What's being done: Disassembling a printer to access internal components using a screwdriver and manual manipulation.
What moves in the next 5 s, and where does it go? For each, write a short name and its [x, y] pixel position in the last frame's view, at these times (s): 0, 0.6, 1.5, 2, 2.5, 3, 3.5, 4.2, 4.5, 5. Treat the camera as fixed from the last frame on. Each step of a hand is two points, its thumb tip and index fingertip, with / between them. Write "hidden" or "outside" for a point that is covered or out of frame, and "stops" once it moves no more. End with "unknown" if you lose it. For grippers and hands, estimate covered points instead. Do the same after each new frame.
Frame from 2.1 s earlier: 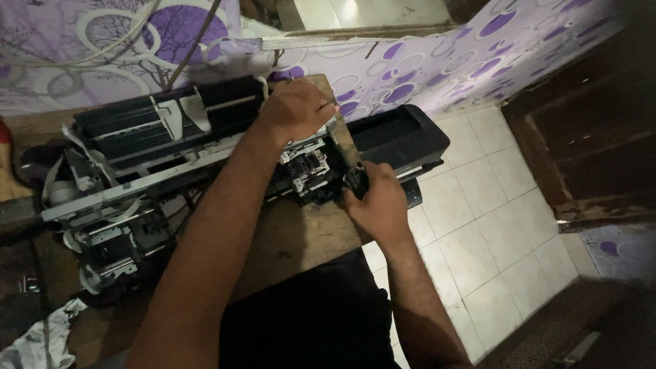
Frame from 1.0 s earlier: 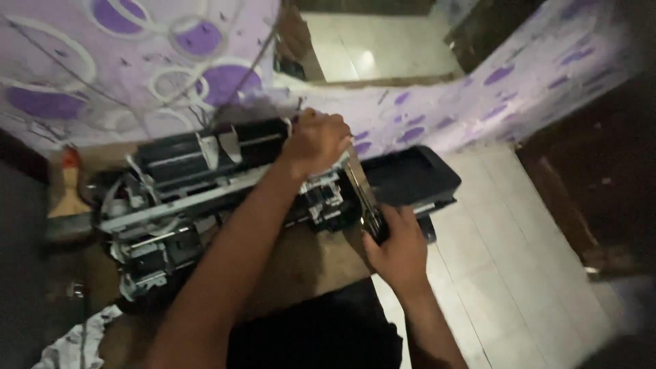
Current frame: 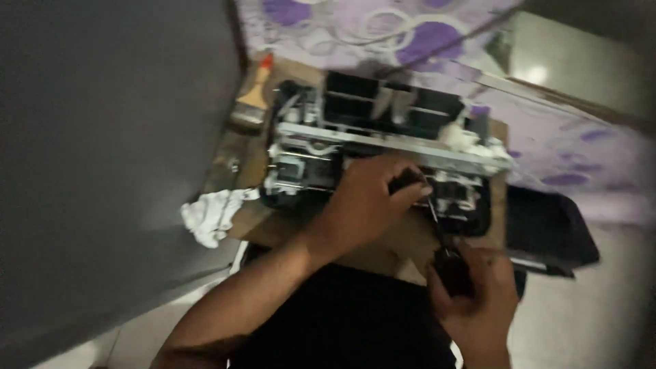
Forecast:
black and red multi-bit screwdriver: [450, 266] [391, 287] [395, 292] [403, 282] [416, 256] [429, 265] [477, 257] [475, 248] [471, 249] [426, 241]
left hand: [426, 188]/[422, 179] [225, 188]/[211, 162] [230, 179]/[215, 157] [298, 231]/[297, 217] [340, 255]/[348, 251] [339, 226]/[327, 183] [355, 226]/[349, 190] [354, 213]/[361, 192] [356, 203]/[353, 193] [350, 201]/[347, 187]
right hand: [434, 272]/[458, 239] [379, 294]/[389, 267] [387, 305]/[393, 276] [402, 298]/[398, 259] [417, 268]/[418, 242] [417, 271]/[428, 257] [470, 257]/[473, 243] [465, 251]/[477, 239] [464, 250]/[472, 239] [404, 240]/[417, 230]

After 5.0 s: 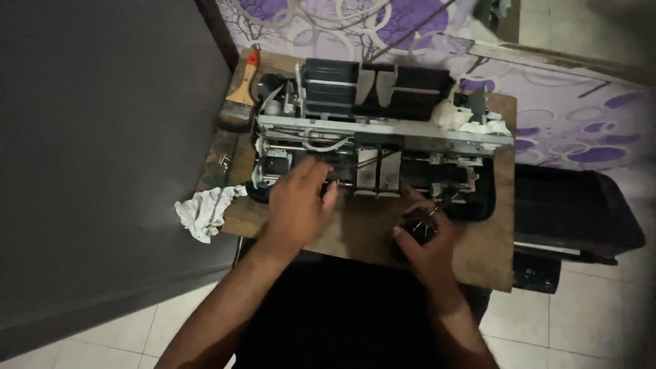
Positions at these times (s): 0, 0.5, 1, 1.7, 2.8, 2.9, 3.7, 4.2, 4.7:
black and red multi-bit screwdriver: [419, 224] [400, 226] [433, 262] [433, 281] [428, 252] [428, 253] [430, 253] [430, 251] [440, 255]
left hand: [335, 187]/[330, 173] [352, 199]/[348, 190] [453, 195]/[460, 201] [513, 168]/[513, 171] [343, 176]/[345, 162] [351, 179]/[356, 178] [334, 250]/[342, 241] [308, 237]/[313, 227] [282, 224]/[231, 178]
right hand: [396, 225]/[410, 214] [376, 223]/[386, 215] [414, 260]/[422, 243] [434, 264]/[436, 248] [411, 257]/[425, 233] [411, 259]/[425, 232] [408, 257]/[422, 234] [408, 254]/[425, 233] [430, 243]/[428, 229]

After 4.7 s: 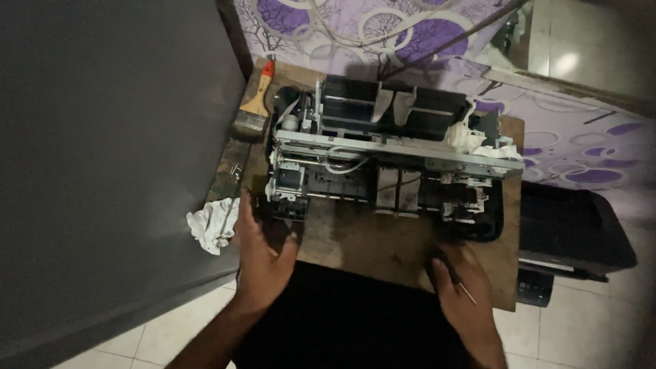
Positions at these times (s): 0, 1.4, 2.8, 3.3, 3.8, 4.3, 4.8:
opened printer chassis: [390, 157] [399, 168] [409, 174] [412, 172] [409, 176] stops
black and red multi-bit screwdriver: [449, 273] [524, 301] [461, 295] [493, 286] [572, 310] [540, 297] [525, 295]
left hand: [294, 238]/[244, 190] [283, 247]/[258, 218] [295, 261]/[281, 236] [293, 246]/[293, 233] [297, 237]/[292, 256] [293, 243]/[296, 247] [298, 241]/[306, 243]
right hand: [439, 261]/[437, 247] [549, 262]/[549, 239] [460, 251]/[455, 262] [503, 263]/[486, 239] outside/[631, 260] [569, 241]/[549, 243] [550, 243]/[536, 234]

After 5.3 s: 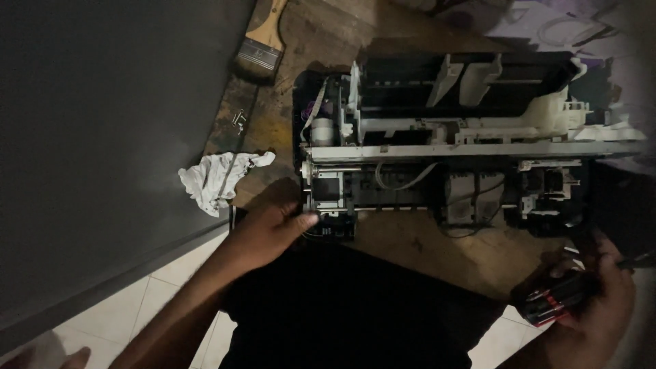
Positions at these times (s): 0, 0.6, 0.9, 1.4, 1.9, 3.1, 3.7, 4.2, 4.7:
opened printer chassis: [451, 152] [457, 149] [453, 149] [451, 146] [455, 146] [441, 139] [434, 132] [424, 141] [413, 160]
black and red multi-bit screwdriver: [559, 295] [561, 288] [560, 286] [557, 283] [554, 281] [556, 286] [584, 268] [580, 277] [552, 349]
left hand: [314, 215]/[312, 226] [320, 201]/[300, 180] [319, 216]/[300, 195] [322, 211]/[301, 207] [323, 216]/[303, 198] [307, 217]/[291, 228] [308, 211]/[316, 196] [295, 206]/[296, 201] [269, 173]/[270, 167]
right hand: [569, 291]/[590, 237] [613, 247]/[607, 225] [608, 247]/[604, 223] [599, 243]/[598, 224] [595, 238]/[599, 217] [603, 253]/[602, 230] [612, 218]/[605, 213] [595, 236]/[591, 244] [546, 296]/[543, 311]

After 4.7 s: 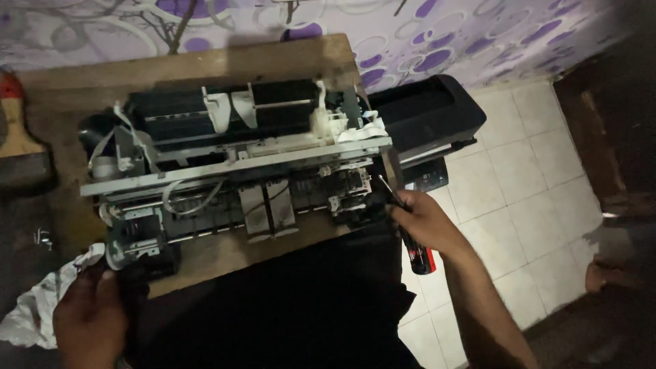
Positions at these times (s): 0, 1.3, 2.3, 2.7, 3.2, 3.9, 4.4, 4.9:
opened printer chassis: [238, 176] [235, 172] [263, 158] [266, 151] [262, 152] [302, 164] [310, 169] [351, 165]
black and red multi-bit screwdriver: [413, 241] [402, 219] [417, 181] [378, 258] [354, 243] [401, 218] [390, 289] [454, 280]
left hand: [105, 274]/[109, 267] [111, 258]/[118, 259] [216, 314]/[215, 300] [60, 215]/[49, 182] [98, 159]/[111, 180] [183, 254]/[180, 226] [208, 232]/[231, 160] [317, 257]/[321, 222]
right hand: [387, 207]/[391, 219] [388, 185]/[404, 195] [413, 142]/[409, 126] [362, 224]/[362, 192] [343, 203]/[343, 178] [390, 183]/[387, 167] [368, 296]/[368, 269] [440, 245]/[438, 229]

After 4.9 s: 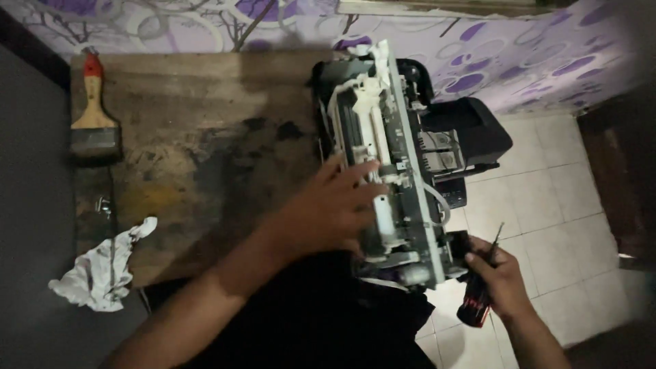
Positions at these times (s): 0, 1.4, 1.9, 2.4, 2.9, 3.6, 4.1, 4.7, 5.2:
opened printer chassis: [390, 169] [363, 181] [347, 170] [323, 159] [318, 155] stops
black and red multi-bit screwdriver: [478, 292] [494, 273] [498, 190] [464, 150] [472, 230] [330, 314] [363, 269] [400, 215] [331, 154]
left hand: [357, 250]/[366, 217] [225, 167]/[222, 164] [216, 243]/[213, 251] [217, 255]/[206, 273] [184, 251]/[189, 253] [259, 267]/[257, 239] [239, 294]/[246, 270] [202, 216]/[187, 177] [210, 225]/[202, 203]
right hand: [467, 257]/[464, 241] [495, 238]/[484, 244] [487, 157]/[486, 168] [447, 110]/[444, 115] [528, 183]/[506, 186] [301, 258]/[281, 281] [413, 229]/[310, 233] [371, 231]/[361, 183] [293, 199]/[278, 144]

